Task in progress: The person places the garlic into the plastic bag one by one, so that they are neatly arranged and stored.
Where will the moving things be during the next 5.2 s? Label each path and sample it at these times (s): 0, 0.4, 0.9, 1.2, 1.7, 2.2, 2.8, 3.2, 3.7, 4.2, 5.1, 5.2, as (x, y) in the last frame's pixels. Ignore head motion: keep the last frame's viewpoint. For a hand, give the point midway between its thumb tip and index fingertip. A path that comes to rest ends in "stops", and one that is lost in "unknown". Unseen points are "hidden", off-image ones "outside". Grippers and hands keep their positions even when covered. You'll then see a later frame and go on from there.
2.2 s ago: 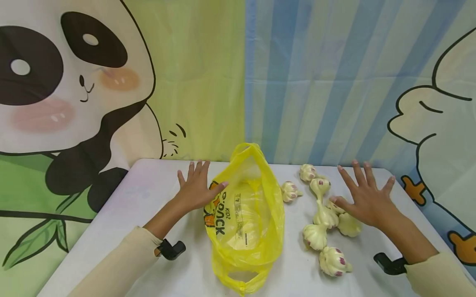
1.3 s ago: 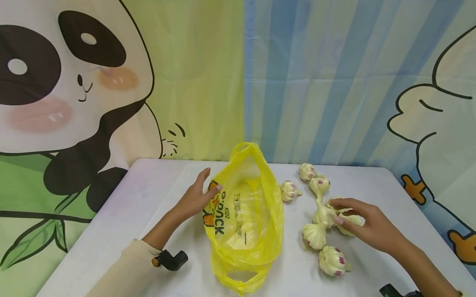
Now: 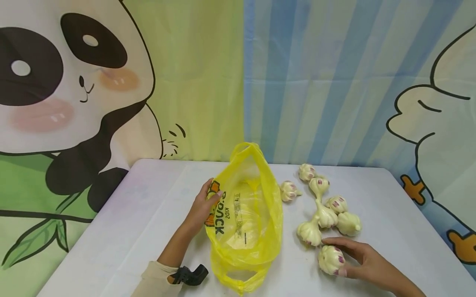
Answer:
white garlic bulb: (332, 260) (332, 259) (333, 258) (333, 258) (333, 257) (332, 255) (328, 236) (315, 221) (299, 189) (273, 169) (250, 178) (249, 181)
right hand: (328, 253) (327, 255) (328, 253) (328, 254) (327, 253) (326, 250) (323, 232) (311, 217) (294, 188) (266, 168) (241, 178) (240, 181)

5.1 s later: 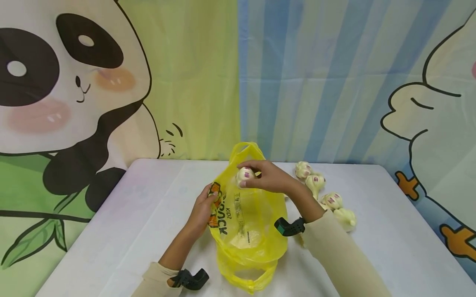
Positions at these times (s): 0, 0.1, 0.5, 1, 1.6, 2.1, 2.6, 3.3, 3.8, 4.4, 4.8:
white garlic bulb: (246, 177) (246, 179) (246, 187) (245, 212) stops
right hand: (237, 177) (237, 179) (236, 187) (238, 188) (244, 183) (256, 180) (279, 182) (304, 204) (303, 211) (299, 220) (298, 222)

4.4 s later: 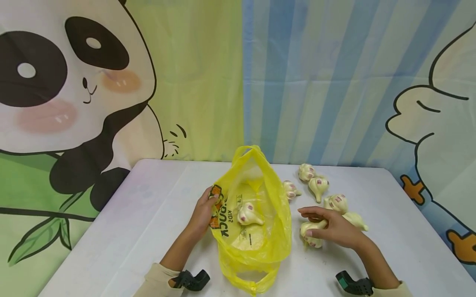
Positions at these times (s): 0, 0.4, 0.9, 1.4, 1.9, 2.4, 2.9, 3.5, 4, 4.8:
white garlic bulb: (312, 233) (311, 234) (311, 234) (311, 234) (312, 231) (314, 218) (316, 207) (323, 191) (318, 184) (296, 173)
right hand: (302, 222) (301, 225) (301, 230) (301, 230) (302, 226) (305, 212) (309, 202) (319, 187) (314, 179) (290, 168)

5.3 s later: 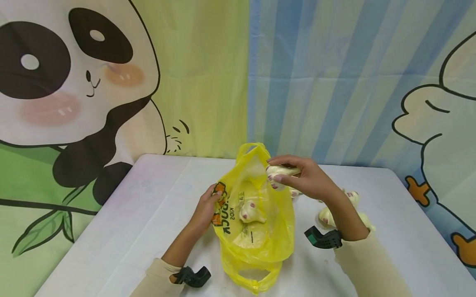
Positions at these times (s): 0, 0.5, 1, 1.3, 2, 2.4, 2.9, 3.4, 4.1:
white garlic bulb: (280, 176) (266, 178) (256, 187) (254, 192) (256, 194) (262, 187) stops
right hand: (272, 171) (257, 176) (245, 185) (244, 190) (244, 190) (245, 190) (250, 189) (262, 199) (291, 202)

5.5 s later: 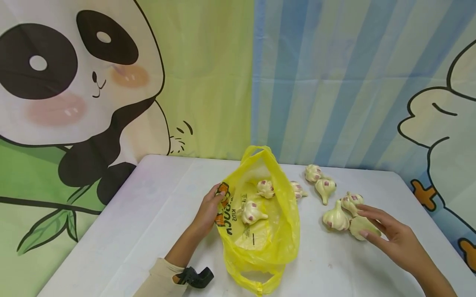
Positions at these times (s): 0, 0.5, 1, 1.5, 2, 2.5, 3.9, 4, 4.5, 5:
white garlic bulb: (362, 228) (362, 228) (363, 227) (363, 229) (363, 229) (366, 226) (355, 214) (352, 214) (343, 216) (334, 215)
right hand: (357, 223) (365, 216) (357, 222) (355, 226) (357, 227) (360, 223) (350, 210) (348, 209) (338, 211) (327, 211)

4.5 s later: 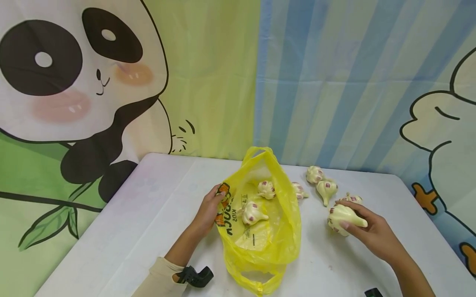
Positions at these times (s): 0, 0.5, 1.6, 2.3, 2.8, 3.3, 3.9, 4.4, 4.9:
white garlic bulb: (345, 218) (336, 216) (311, 202) (291, 194) (281, 188) (273, 182) (261, 181) (261, 185) (261, 188)
right hand: (339, 212) (329, 212) (305, 199) (285, 193) (274, 187) (267, 179) (255, 179) (254, 182) (255, 185)

